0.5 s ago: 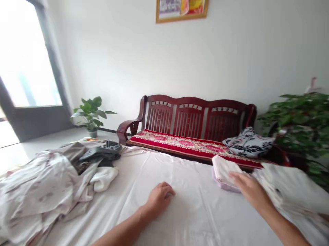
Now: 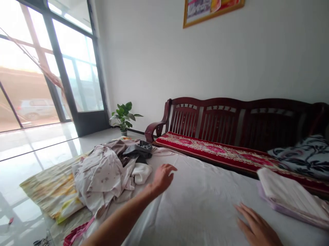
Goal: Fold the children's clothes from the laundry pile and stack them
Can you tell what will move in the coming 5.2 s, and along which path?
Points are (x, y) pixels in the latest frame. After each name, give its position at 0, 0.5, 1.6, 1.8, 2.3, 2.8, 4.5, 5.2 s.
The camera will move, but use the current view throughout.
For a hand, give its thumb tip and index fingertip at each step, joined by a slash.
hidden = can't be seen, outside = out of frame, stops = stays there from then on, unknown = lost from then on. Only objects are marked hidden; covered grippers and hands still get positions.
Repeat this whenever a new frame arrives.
grey children's pants with cream cuffs: (139, 149) (141, 148) (202, 207) (203, 206) (223, 208) outside (214, 212) (217, 211)
left hand: (170, 175)/(177, 171) (136, 149)/(136, 148) (173, 179)/(175, 169) (173, 178)/(176, 175) (169, 164)/(171, 166) (168, 171)/(168, 167) (160, 168)/(162, 168) (156, 170)/(157, 169)
right hand: (239, 219)/(234, 208) (239, 218)/(234, 208) (241, 223)/(230, 209) (234, 233)/(224, 210) (274, 207)/(270, 195) (247, 234)/(249, 242) (259, 242)/(248, 233) outside/(257, 240)

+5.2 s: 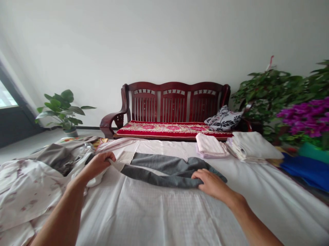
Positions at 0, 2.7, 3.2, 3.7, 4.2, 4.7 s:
grey children's pants with cream cuffs: (175, 174) (181, 186) (180, 181) (184, 181) (180, 183) (180, 183)
left hand: (111, 163)/(114, 162) (102, 215)/(99, 217) (113, 179)/(121, 174) (141, 198)/(147, 179) (146, 210)/(156, 188) (158, 228)/(170, 203)
right hand: (205, 186)/(193, 182) (212, 170)/(211, 169) unknown

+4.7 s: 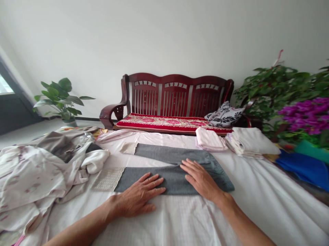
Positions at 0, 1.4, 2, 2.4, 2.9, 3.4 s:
left hand: (157, 211)/(168, 190) (149, 180)/(151, 184) (144, 173)/(146, 176) (143, 174)/(145, 176) (146, 190)/(155, 177) (143, 196)/(153, 178)
right hand: (187, 175)/(180, 165) (198, 167)/(196, 160) (197, 167)/(195, 160) (198, 167)/(195, 159) (184, 174)/(178, 161) (188, 184)/(182, 169)

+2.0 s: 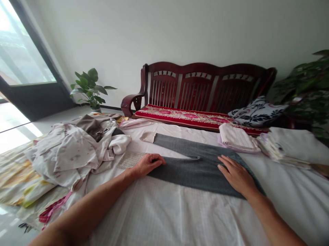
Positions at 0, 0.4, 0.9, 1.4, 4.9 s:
left hand: (164, 161)/(165, 164) (163, 162)/(164, 164) (165, 177)/(175, 167) (162, 182)/(173, 168) (149, 118)/(148, 120)
right hand: (220, 165)/(217, 157) (220, 165)/(217, 157) (206, 170)/(200, 156) (208, 181)/(203, 164) unknown

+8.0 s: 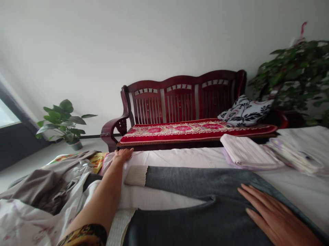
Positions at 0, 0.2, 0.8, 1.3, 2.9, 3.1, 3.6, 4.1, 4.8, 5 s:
grey children's pants with cream cuffs: (215, 208) (215, 208) (215, 208) (215, 208) (215, 208) (215, 208) (213, 208) (212, 207) (205, 231) (206, 229)
right hand: (246, 213)/(237, 192) (247, 214)/(236, 192) (253, 209)/(244, 188) (260, 215)/(246, 195) (265, 218)/(246, 205) (261, 217)/(247, 205) (270, 191)/(260, 181) (264, 190)/(258, 186) (317, 241)/(297, 233) (321, 235)/(305, 228)

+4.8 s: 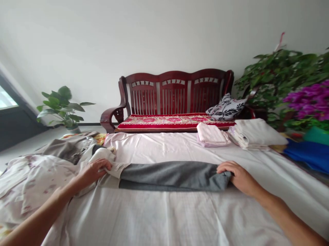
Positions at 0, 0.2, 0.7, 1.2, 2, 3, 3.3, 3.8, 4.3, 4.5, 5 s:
grey children's pants with cream cuffs: (172, 176) (173, 174) (173, 179) (174, 176) (175, 177) (175, 177) (176, 178) (179, 170) (176, 171) stops
left hand: (105, 170)/(107, 170) (102, 170)/(104, 170) (100, 183)/(105, 180) (101, 183)/(105, 182) (176, 180)/(181, 168) (123, 170)/(124, 166) (121, 170)/(118, 169) (129, 159)/(128, 160) (161, 175)/(162, 162) (148, 175)/(149, 161) (123, 166)/(124, 159)
right hand: (226, 174)/(219, 172) (228, 170)/(223, 169) (232, 183)/(222, 178) (238, 180)/(230, 178) (173, 176)/(172, 162) (222, 167)/(221, 162) (223, 168)/(226, 165) (227, 156)/(227, 156) (190, 172)/(187, 160) (204, 171)/(201, 159) (210, 165)/(212, 155)

